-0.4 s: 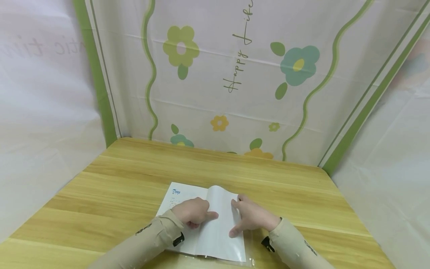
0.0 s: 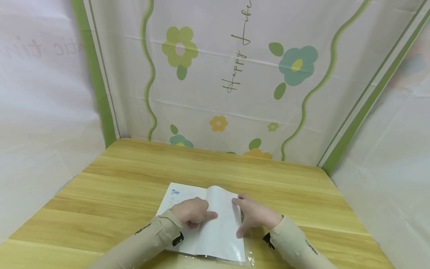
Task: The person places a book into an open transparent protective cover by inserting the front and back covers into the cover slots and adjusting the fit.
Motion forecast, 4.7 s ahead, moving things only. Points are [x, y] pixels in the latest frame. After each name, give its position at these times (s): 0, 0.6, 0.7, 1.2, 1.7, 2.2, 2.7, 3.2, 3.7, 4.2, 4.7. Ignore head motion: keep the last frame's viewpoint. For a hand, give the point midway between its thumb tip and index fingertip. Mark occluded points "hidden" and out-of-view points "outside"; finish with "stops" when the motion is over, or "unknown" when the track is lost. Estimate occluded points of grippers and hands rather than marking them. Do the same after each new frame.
right hand: [235, 220] [238, 223] [237, 223] [237, 226] [233, 217] [232, 217] [232, 218] [231, 219] [238, 231] [237, 227] [236, 222]

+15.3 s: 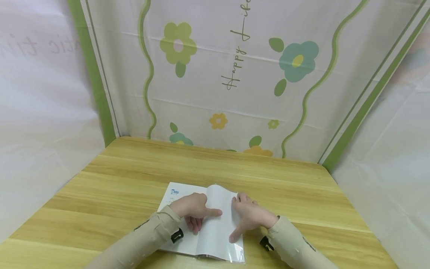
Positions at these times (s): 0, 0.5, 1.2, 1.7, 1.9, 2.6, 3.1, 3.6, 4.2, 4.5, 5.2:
transparent plastic book cover: [234, 244] [234, 243] [234, 243] [234, 243] [233, 243] [232, 233] [232, 230] [232, 230] [232, 227] [232, 226] [232, 223]
left hand: [213, 215] [212, 218] [211, 218] [211, 219] [211, 219] [211, 219] [210, 220] stops
right hand: [232, 221] [231, 221] [231, 220] [231, 219] [231, 219] [233, 205] [238, 209] [238, 208] [239, 205] [238, 202] [242, 202]

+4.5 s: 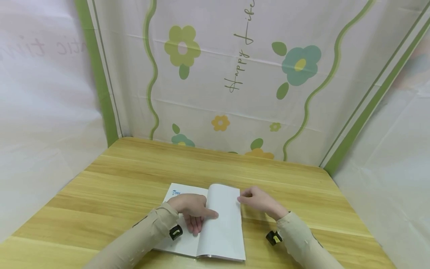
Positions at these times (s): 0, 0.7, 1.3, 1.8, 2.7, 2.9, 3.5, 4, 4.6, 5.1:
yellow paperback book: [204, 223] [204, 223] [204, 222] [205, 222] [215, 224] [218, 224] [213, 225] stops
transparent plastic book cover: [233, 227] [233, 224] [233, 224] [233, 224] [238, 223] [240, 223] [230, 224] [225, 230] [223, 231] [222, 228]
left hand: [209, 224] [210, 223] [209, 218] [215, 198] [231, 202] [233, 204] [233, 202] [233, 202] [226, 213] [217, 211]
right hand: [239, 203] [244, 204] [245, 201] [247, 199] [255, 194] [258, 192] [253, 185] [246, 185] [240, 186] [239, 187]

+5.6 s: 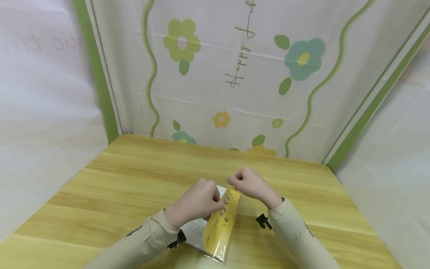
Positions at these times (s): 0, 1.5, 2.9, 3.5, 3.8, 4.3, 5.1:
yellow paperback book: [213, 225] [217, 221] [223, 219] stops
left hand: [213, 209] [209, 210] [206, 217] [206, 218] stops
right hand: [235, 185] [244, 204] [249, 215] stops

